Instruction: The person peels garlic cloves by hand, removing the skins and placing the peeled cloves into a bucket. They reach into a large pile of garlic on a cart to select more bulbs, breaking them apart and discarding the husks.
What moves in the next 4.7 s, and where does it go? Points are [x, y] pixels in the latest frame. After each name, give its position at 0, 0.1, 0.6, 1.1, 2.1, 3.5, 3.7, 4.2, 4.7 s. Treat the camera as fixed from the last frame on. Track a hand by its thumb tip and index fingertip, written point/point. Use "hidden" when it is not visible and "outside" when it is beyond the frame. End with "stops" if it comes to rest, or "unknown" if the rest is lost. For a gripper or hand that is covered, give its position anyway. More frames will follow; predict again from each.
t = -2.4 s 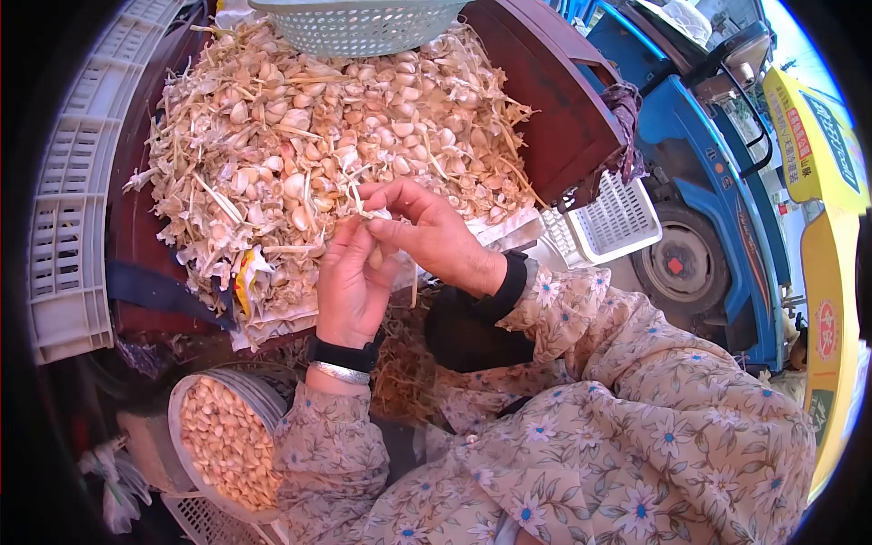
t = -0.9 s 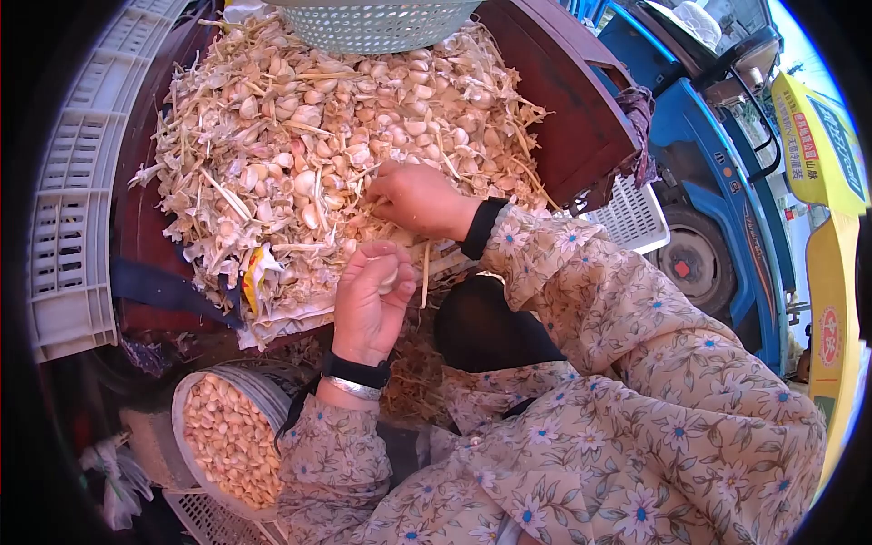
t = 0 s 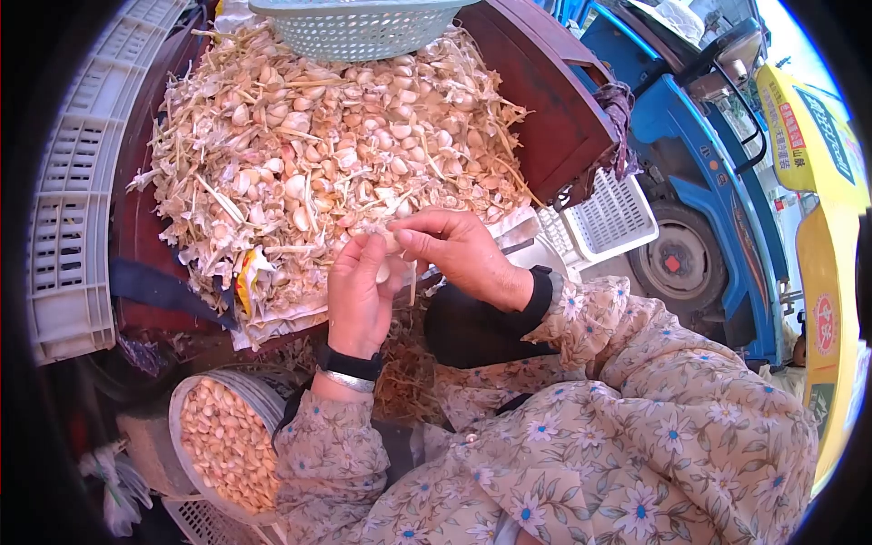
pale garlic clove: [381, 272] [378, 274] [361, 282] [347, 288] hidden [360, 277] [361, 284] [394, 301] [389, 312]
white garlic clove: [386, 238] [399, 239] [416, 272] [346, 270] hidden [359, 260] [361, 266] [392, 285] [386, 296]
pinkish garlic clove: hidden hidden hidden [357, 202] [354, 259] [357, 241] [364, 249] [396, 266] [387, 278]
plump garlic clove: hidden hidden hidden hidden hidden [348, 206] [362, 225] [386, 239] [387, 264]
left hand: [379, 235]/[382, 231] [400, 249]/[400, 245] [402, 264]/[410, 260] [328, 242]/[342, 237] [375, 244]/[367, 244] [338, 217]/[354, 211] [335, 218]/[358, 226] [367, 231]/[404, 245] [371, 244]/[393, 254]
right hand: [398, 237]/[393, 229] [415, 240]/[411, 227] [416, 240]/[408, 228] [357, 214]/[358, 200] [388, 250]/[380, 237] [361, 192]/[358, 188] [377, 231]/[371, 216] [394, 251]/[388, 232] [398, 271]/[396, 251]

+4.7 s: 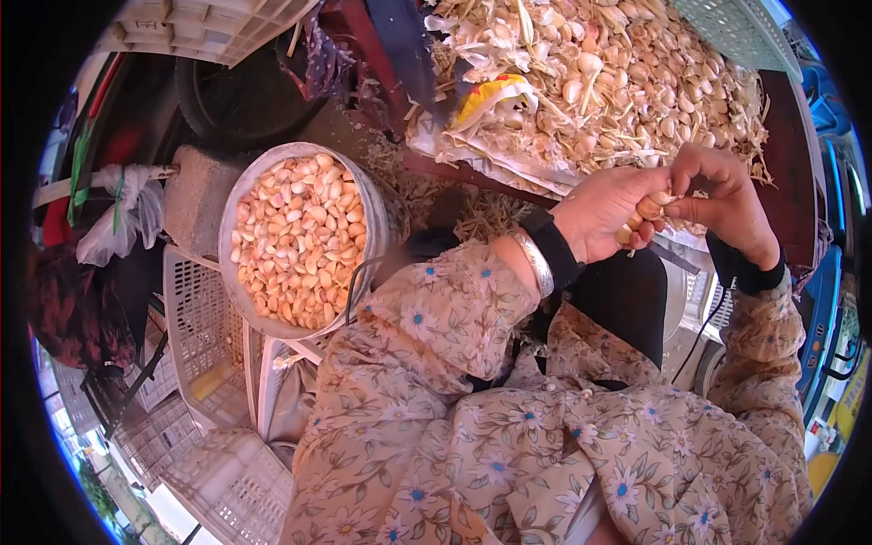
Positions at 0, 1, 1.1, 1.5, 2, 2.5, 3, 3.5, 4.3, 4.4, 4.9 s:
pale garlic clove: [624, 236] [626, 226] [625, 228] [618, 213] [632, 205] [634, 208] [637, 211] [640, 215] hidden hidden hidden
white garlic clove: [634, 221] [638, 213] [636, 214] [623, 200] hidden hidden hidden [648, 200] hidden hidden hidden
plump garlic clove: [662, 199] [674, 195] [669, 194] [668, 180] [660, 171] [652, 193] [703, 249] [662, 188] hidden hidden hidden
left hand: [665, 172]/[666, 195] [661, 178]/[670, 176] [659, 183]/[666, 180] [652, 170]/[659, 161] [656, 165]/[658, 151] [665, 194]/[656, 197] [711, 252]/[709, 242] [663, 150]/[673, 156] [264, 212]/[253, 216] [267, 212]/[256, 217] [251, 215]/[245, 213]
right hand: [666, 213]/[684, 198] [676, 198]/[680, 183] [669, 198]/[673, 182] [699, 199]/[701, 185] [687, 216]/[684, 206] [672, 214]/[666, 213] [662, 223]/[664, 217] [684, 190]/[684, 173] [656, 122]/[656, 108] [636, 104]/[631, 93] [607, 104]/[609, 95]

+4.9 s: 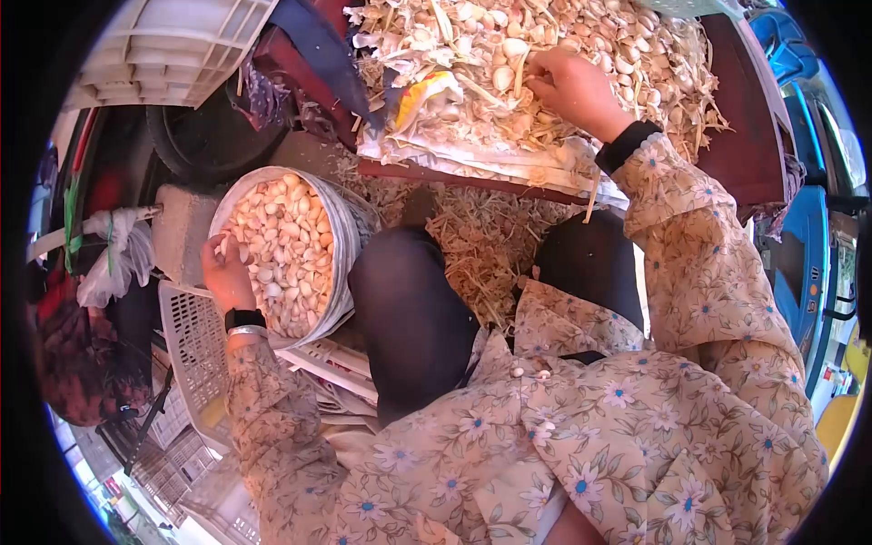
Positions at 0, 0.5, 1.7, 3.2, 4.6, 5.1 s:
small garlic clove: hidden [598, 106] [521, 270] hidden hidden hidden
left hand: [231, 239]/[226, 238] [229, 247]/[217, 238] [272, 272]/[259, 274] [483, 179]/[473, 161] [570, 136]/[567, 113] [569, 145]/[567, 142]
right hand: [536, 81]/[537, 72] [602, 108]/[604, 109] [525, 269]/[526, 264] [660, 271]/[667, 251] [596, 143]/[591, 137] [591, 157]/[595, 169]

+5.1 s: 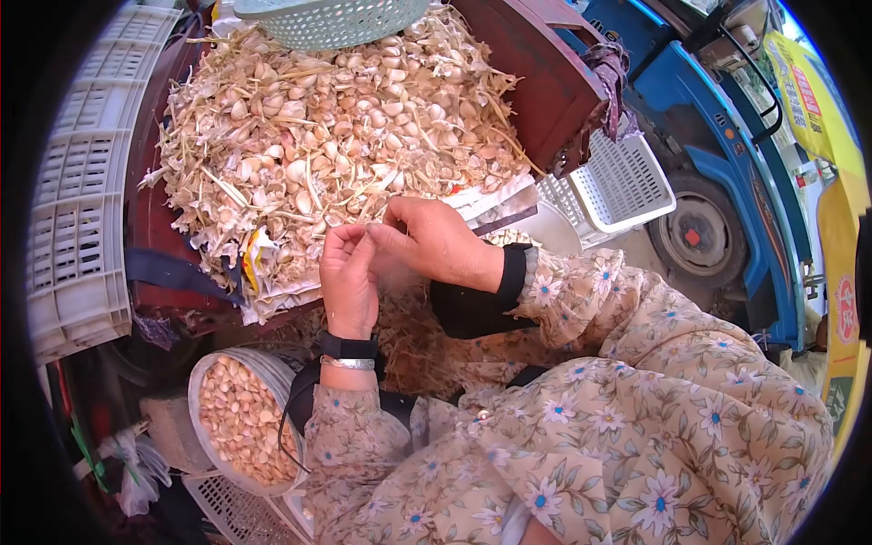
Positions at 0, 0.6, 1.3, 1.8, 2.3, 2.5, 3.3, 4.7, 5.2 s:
dry garlic stalk: hidden hidden hidden hidden [453, 104] [474, 106] [463, 294] hidden hidden
left hand: [362, 230]/[362, 227] [372, 241]/[374, 228] [477, 534]/[496, 508] outside outside outside/[584, 523] [390, 328]/[396, 319] [225, 454]/[213, 450] [322, 296]/[318, 278]
right hand: [373, 232]/[396, 231] [378, 220]/[391, 227] [422, 186]/[418, 181] [407, 185]/[397, 174] [425, 128]/[417, 130] [437, 134]/[430, 138] [426, 327]/[413, 319] [421, 237]/[410, 219] [399, 212]/[385, 200]

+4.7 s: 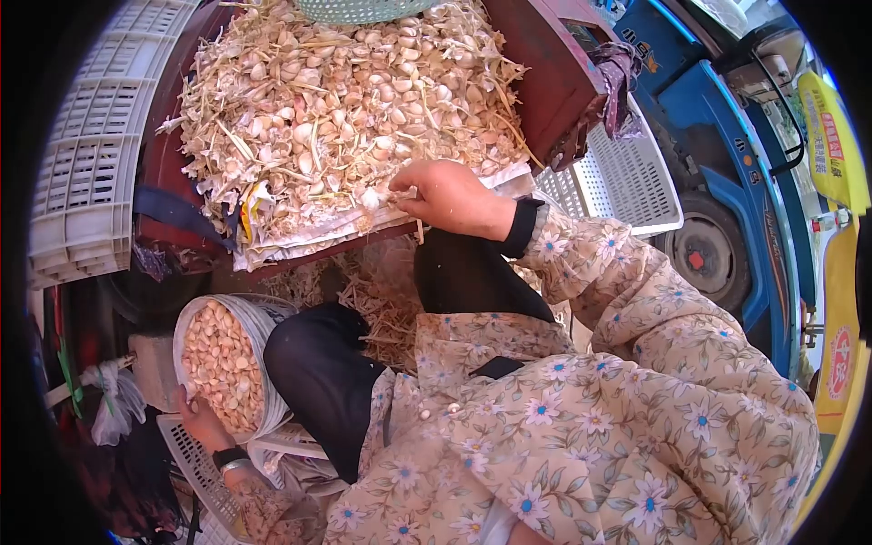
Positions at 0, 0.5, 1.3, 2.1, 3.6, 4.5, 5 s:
papery garlic clove: hidden hidden [338, 169] [371, 184] hidden hidden hidden
left hand: [197, 395]/[186, 389] [305, 249]/[303, 232] [340, 174]/[336, 163] [365, 181]/[371, 178] [353, 185]/[354, 182] [371, 177]/[363, 166] [356, 195]/[345, 197]
right hand: [406, 206]/[399, 189] [392, 182]/[380, 169] [364, 169]/[367, 150] [378, 196]/[378, 186] [361, 164]/[359, 159] [526, 222]/[514, 200] [376, 172]/[376, 162]

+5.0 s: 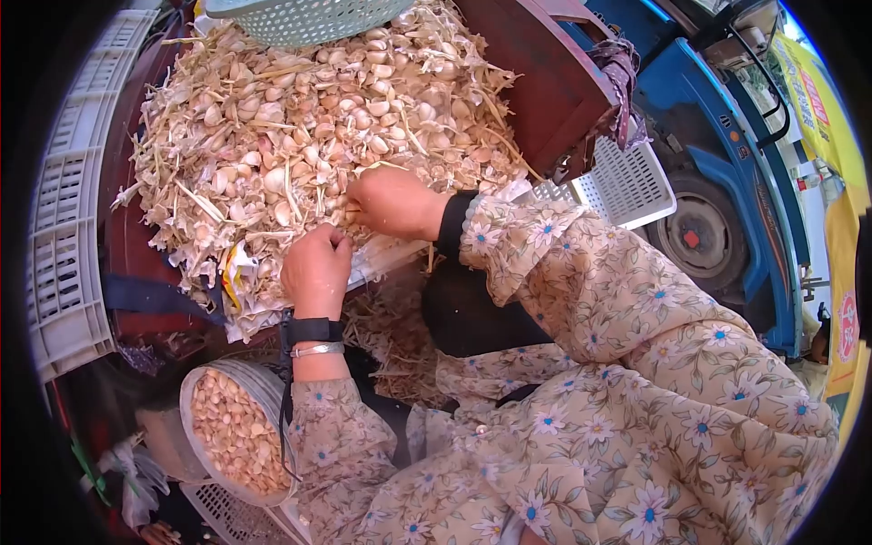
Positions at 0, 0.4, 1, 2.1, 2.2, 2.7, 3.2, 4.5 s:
thin garlic clove: hidden [362, 202] [284, 274] [349, 252] [351, 255] [339, 287] [300, 296] hidden
left hand: [345, 243]/[334, 246] [372, 221]/[364, 206] [280, 258]/[276, 248] [339, 255]/[341, 244] [343, 262]/[340, 254] [328, 285]/[323, 285] [290, 279]/[290, 268] [302, 246]/[310, 238]
right hand: [364, 213]/[361, 201] [369, 209]/[367, 197] [393, 335]/[387, 325] [362, 254]/[358, 253] [370, 263]/[362, 253] [348, 275]/[351, 271] [303, 256]/[288, 247] [318, 241]/[309, 229]

